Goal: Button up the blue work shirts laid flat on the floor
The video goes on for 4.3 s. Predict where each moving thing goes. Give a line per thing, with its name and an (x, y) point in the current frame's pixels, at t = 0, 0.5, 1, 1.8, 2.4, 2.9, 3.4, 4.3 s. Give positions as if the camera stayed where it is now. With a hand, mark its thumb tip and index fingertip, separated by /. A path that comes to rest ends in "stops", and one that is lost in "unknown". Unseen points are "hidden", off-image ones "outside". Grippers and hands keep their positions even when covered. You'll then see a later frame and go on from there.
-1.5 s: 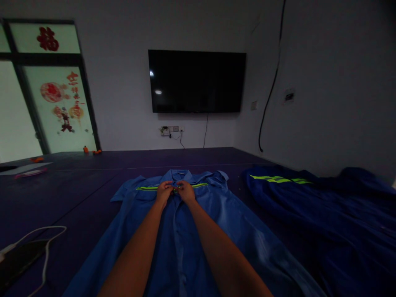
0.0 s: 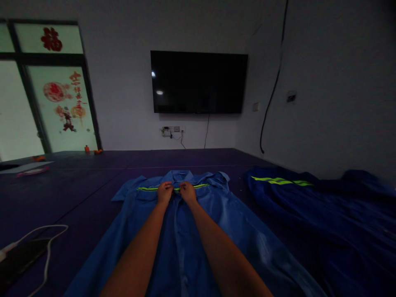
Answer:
left hand: (173, 187)/(172, 183) (174, 187)/(171, 179) (171, 190)/(171, 181) (170, 187)/(172, 183) (170, 187)/(172, 183) (172, 191)/(173, 185) (175, 209)/(177, 198) (175, 207)/(177, 207)
right hand: (182, 187)/(178, 186) (181, 188)/(176, 186) (180, 189)/(176, 185) (180, 190)/(176, 187) (179, 190)/(176, 187) (179, 196)/(173, 193) (179, 206)/(175, 209) unknown

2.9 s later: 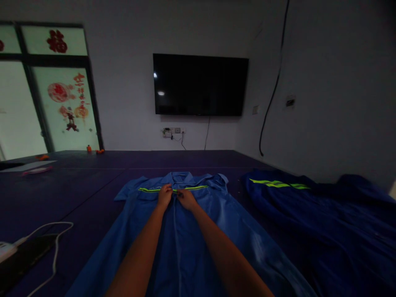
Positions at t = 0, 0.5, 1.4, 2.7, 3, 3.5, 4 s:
left hand: (172, 191)/(174, 186) (175, 209)/(177, 198) (175, 207)/(177, 207) (175, 205)/(176, 206) (174, 204)/(176, 206) (175, 203)/(176, 204) (175, 201)/(176, 201)
right hand: (179, 197)/(173, 194) (178, 206)/(175, 209) unknown

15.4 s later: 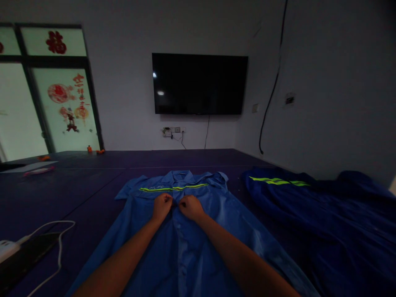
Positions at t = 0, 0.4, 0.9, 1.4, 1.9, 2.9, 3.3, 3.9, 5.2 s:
light blue work shirt with neon stripe: (182, 229) (182, 229) (182, 230) (182, 230) (182, 230) (182, 229) (182, 230) (181, 230) (182, 247)
left hand: (171, 199)/(173, 201) (172, 198)/(173, 201) (172, 199)/(174, 197) (174, 198)/(175, 198) (174, 199)/(177, 198) (173, 194)/(175, 198) (175, 196)/(176, 198) (173, 195)/(174, 195) (174, 231)/(176, 216)
right hand: (182, 206)/(179, 209) (181, 207)/(179, 209) (181, 205)/(176, 205) (181, 206)/(176, 204) (181, 206)/(177, 206) (180, 204)/(178, 204) (181, 203)/(178, 205) (180, 204)/(177, 204) (183, 232)/(178, 225)

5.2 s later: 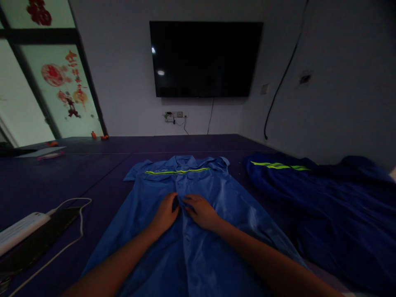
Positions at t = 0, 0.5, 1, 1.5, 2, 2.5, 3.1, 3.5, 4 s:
left hand: (178, 207)/(180, 195) (180, 207)/(183, 209) (186, 210)/(185, 212) (184, 206)/(184, 209) (184, 201)/(184, 205) (182, 203)/(184, 200) stops
right hand: (187, 208)/(182, 202) (182, 208)/(185, 206) (192, 209)/(191, 209) (192, 206)/(193, 208) (189, 204)/(188, 203) stops

